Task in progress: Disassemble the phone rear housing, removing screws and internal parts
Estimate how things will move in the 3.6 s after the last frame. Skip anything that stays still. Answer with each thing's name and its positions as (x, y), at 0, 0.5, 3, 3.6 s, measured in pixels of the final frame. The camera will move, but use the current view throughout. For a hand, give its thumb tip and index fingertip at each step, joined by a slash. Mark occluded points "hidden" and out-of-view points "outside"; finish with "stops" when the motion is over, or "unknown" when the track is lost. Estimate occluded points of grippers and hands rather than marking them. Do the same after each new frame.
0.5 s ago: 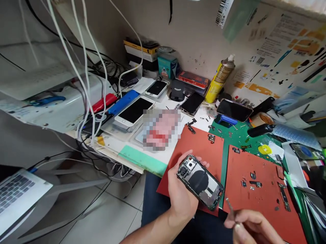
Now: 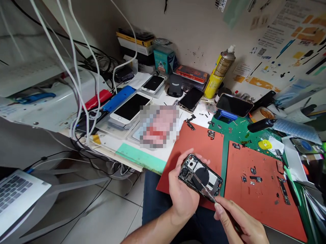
thin metal pry tool: hidden (215, 197) (193, 190) (190, 190)
left hand: (177, 162)/(192, 152) (179, 161)/(193, 152) (180, 163)/(189, 151) (179, 162)/(185, 150)

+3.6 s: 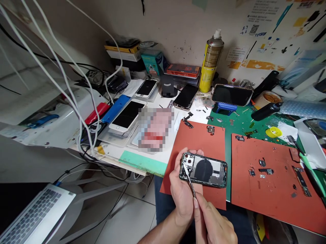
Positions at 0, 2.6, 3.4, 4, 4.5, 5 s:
green phone rear housing: (203, 171) (214, 200) (219, 197) (216, 189) (228, 194) (219, 208)
thin metal pry tool: (193, 190) (306, 235) (279, 193) (285, 187) outside (258, 213)
left hand: (177, 163)/(183, 150) (205, 202)/(219, 172) (238, 210)/(240, 197) (226, 199)/(245, 193) (238, 210)/(251, 191) (205, 176)/(233, 181)
right hand: (197, 208)/(194, 196) (284, 223)/(253, 211) (255, 204)/(253, 199) (270, 195)/(258, 193) outside/(302, 224) (266, 227)/(243, 217)

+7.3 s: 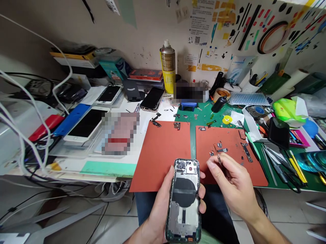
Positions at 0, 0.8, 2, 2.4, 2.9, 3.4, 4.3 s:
green phone rear housing: (184, 200) (185, 193) (185, 187) (184, 186) stops
thin metal pry tool: (219, 161) (200, 194) (191, 188) (189, 186) (188, 182) stops
left hand: (176, 165)/(203, 177) (172, 169)/(182, 156) (171, 174)/(183, 160) (169, 173)/(180, 159) (169, 171)/(179, 157) (170, 168)/(179, 158) (179, 163)/(179, 162)
right hand: (211, 164)/(208, 173) (203, 204)/(194, 197) (193, 196)/(185, 193) (189, 193)/(181, 194) (189, 189)/(181, 191) (189, 185)/(182, 189) (189, 186)/(184, 190)

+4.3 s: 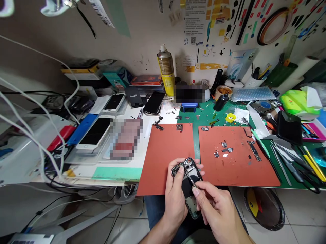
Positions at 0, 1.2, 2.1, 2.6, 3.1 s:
green phone rear housing: (188, 186) (185, 189) (171, 176) stops
thin metal pry tool: (194, 185) (217, 167) (247, 124) (236, 127) (236, 127)
small metal bracket: hidden (203, 167) (236, 130) (229, 131) hidden
left hand: (182, 165)/(183, 164) (168, 166)/(177, 161) (158, 155)/(166, 152) unknown
right hand: (194, 188)/(189, 192) (204, 167)/(206, 179) (239, 130)/(245, 136) (228, 131)/(232, 134) (228, 132)/(234, 136)

